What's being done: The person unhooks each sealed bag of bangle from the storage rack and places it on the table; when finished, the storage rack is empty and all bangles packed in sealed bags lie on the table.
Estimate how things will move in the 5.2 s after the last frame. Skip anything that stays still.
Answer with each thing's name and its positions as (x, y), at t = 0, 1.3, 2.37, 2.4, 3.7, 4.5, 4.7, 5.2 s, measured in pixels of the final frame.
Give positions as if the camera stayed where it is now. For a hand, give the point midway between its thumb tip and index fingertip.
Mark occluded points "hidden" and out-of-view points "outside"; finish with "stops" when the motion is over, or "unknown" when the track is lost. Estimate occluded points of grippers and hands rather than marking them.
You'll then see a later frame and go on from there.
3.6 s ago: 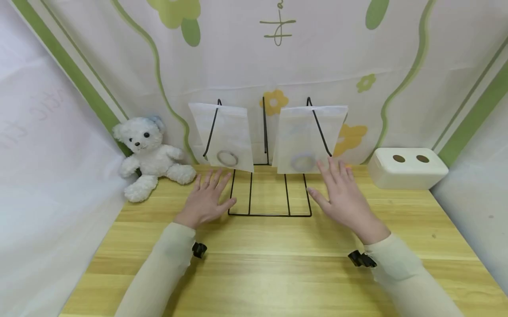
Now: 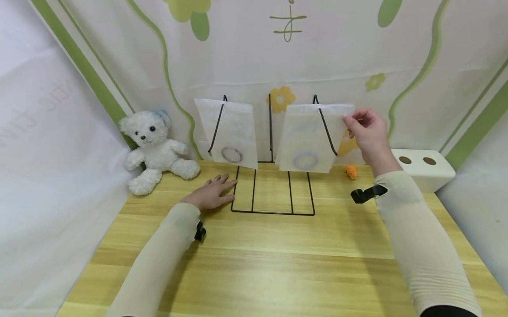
sealed bag with lavender bangle: (312, 138) (318, 141) (324, 161) (324, 161) (330, 182) (361, 200) (379, 209) (400, 216)
right hand: (350, 115) (356, 115) (366, 133) (366, 134) (377, 159) (414, 174) (431, 181) (449, 191)

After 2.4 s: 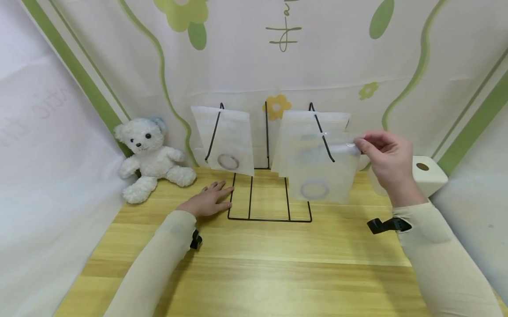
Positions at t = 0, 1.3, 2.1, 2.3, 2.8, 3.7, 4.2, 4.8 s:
sealed bag with lavender bangle: (320, 167) (339, 191) (384, 210) hidden hidden hidden hidden hidden
right hand: (360, 140) (372, 165) (407, 180) (424, 186) (441, 196) unknown

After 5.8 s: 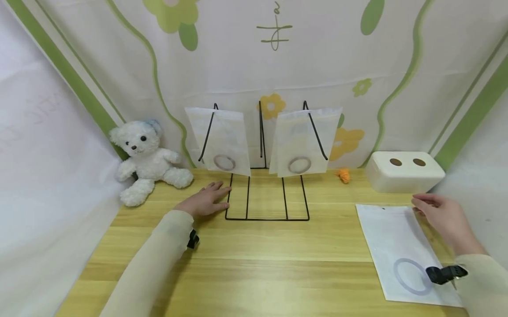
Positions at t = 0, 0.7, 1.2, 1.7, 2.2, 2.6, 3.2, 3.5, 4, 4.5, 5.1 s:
right hand: (419, 200) (389, 176) (367, 157) (359, 139) (352, 124) (347, 117) (341, 115) (343, 113) (343, 114) (342, 120) (342, 121)

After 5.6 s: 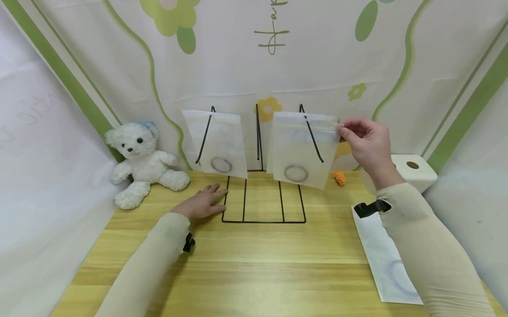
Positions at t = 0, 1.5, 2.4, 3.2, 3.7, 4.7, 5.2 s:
sealed bag with brown bangle: (303, 154) (313, 182) (320, 192) (333, 225) (330, 225) (329, 246) (330, 247)
right hand: (341, 127) (356, 154) (368, 165) (369, 191) (362, 186) (347, 203) (346, 206)

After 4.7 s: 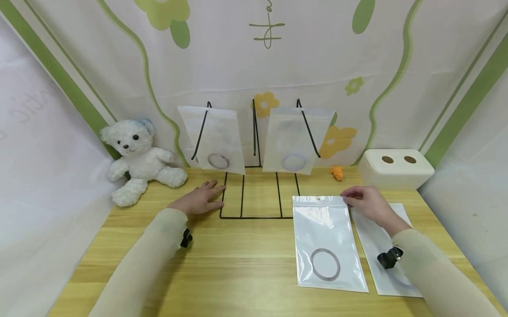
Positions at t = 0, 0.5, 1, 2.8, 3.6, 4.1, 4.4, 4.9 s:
right hand: (344, 199) (344, 202) (344, 200) (341, 136) (343, 114) (335, 115) stops

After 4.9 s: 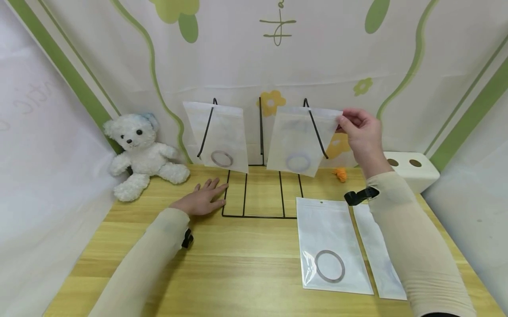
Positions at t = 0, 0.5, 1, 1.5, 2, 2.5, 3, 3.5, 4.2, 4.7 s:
sealed bag with pale purple bangle: (302, 141) (304, 142) (308, 147) (309, 153) (311, 162) (314, 167) (316, 176) (318, 183) (319, 191) (295, 205)
right hand: (340, 114) (340, 115) (343, 117) (347, 125) (351, 134) (357, 142) (362, 150) (366, 158) (369, 167) (342, 185)

